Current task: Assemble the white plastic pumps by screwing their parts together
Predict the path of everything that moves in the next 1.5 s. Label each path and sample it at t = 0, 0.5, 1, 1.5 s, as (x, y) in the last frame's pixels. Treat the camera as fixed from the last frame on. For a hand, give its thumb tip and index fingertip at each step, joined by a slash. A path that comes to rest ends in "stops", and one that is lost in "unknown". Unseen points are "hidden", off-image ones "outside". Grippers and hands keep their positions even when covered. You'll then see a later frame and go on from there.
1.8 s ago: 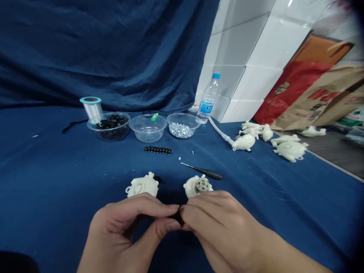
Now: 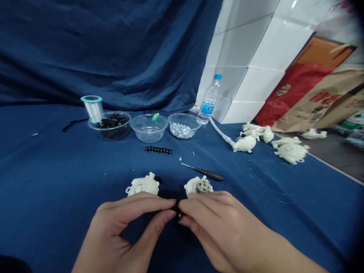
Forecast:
small black rubber mount with screw: (177, 210) (179, 216) (184, 224) (181, 217)
left hand: (167, 208)/(180, 201) (181, 200)/(186, 196) unknown
right hand: (188, 214)/(181, 222) (194, 219)/(187, 234) (189, 217)/(182, 240) (191, 216)/(183, 225)

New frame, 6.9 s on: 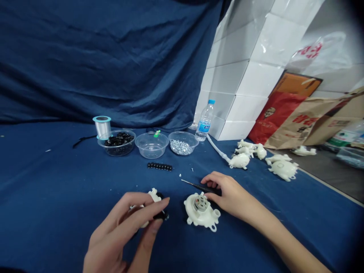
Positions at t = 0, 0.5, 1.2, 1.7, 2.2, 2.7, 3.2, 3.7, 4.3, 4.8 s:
small black rubber mount with screw: (163, 215) (132, 179) (125, 180) (135, 179) (123, 214) (120, 217) (122, 217) (123, 219) hidden hidden
black-handled screwdriver: (205, 189) (216, 165) (176, 189) (170, 192) (166, 190) (166, 191) (165, 191) (165, 197) (178, 197) (181, 198)
white plastic pump with motor: (151, 199) (151, 199) (146, 207) (143, 222) (140, 226) (140, 226) (140, 226) (141, 226) (147, 214) (156, 209)
left hand: (151, 213)/(167, 203) (135, 178)/(136, 177) (141, 174)/(142, 178) (136, 170)/(142, 177) (124, 206)/(128, 209) (124, 207)/(130, 215) (124, 210)/(128, 217) (126, 213)/(128, 218) (131, 231)/(104, 242) (136, 248)/(142, 252)
right hand: (206, 193)/(201, 186) (215, 169)/(212, 164) (138, 224)/(166, 195) (144, 221)/(160, 202) (145, 217)/(152, 206) (147, 216)/(150, 205) (154, 189)/(153, 200) (134, 247)/(152, 209) (146, 229)/(171, 209) (158, 219)/(170, 208)

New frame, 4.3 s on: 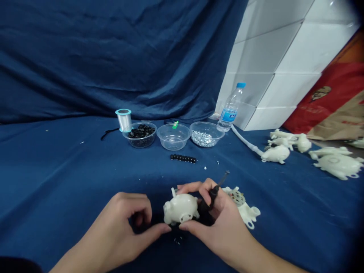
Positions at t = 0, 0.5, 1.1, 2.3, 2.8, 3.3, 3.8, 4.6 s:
small black rubber mount with screw: hidden hidden (165, 217) (162, 220) (158, 219) (166, 229) (167, 237) (174, 244)
black-handled screwdriver: (213, 194) (217, 196) (226, 200) (219, 194) (217, 197) (211, 221) (211, 213) (228, 238)
white plastic pump with motor: (181, 209) (189, 205) (190, 208) (193, 227) (192, 227) (190, 234) (191, 230) (196, 248)
left hand: (167, 223)/(144, 230) (172, 239)/(178, 243) (167, 215)/(170, 218) (168, 207)/(173, 211) (169, 230)/(165, 212) (169, 238)/(177, 225) (163, 234)/(181, 238) (173, 248)/(187, 245)
right hand: (182, 223)/(207, 207) (192, 214)/(207, 206) (195, 223)/(215, 211) (188, 259)/(191, 204) (187, 256)/(201, 212) (189, 256)/(183, 212) (189, 255)/(186, 209) outside/(216, 245)

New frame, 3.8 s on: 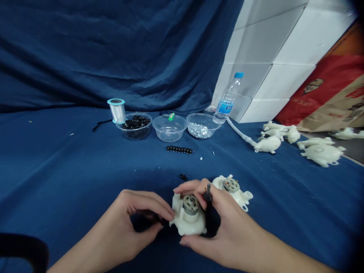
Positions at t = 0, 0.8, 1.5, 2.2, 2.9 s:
small black rubber mount with screw: (165, 222) (172, 228) (179, 236) (149, 266) outside
black-handled screwdriver: (208, 199) (224, 221) (279, 233) (231, 241) (179, 256)
white plastic pump with motor: (189, 215) (195, 230) (204, 246) (173, 263) outside
left hand: (161, 220)/(179, 222) (171, 232)/(185, 229) (181, 241)/(189, 239) (159, 263)/(177, 253) outside/(157, 271)
right hand: (187, 238)/(184, 196) (184, 261)/(212, 227) (226, 261)/(251, 244) (233, 246)/(216, 228) (201, 249)/(166, 261)

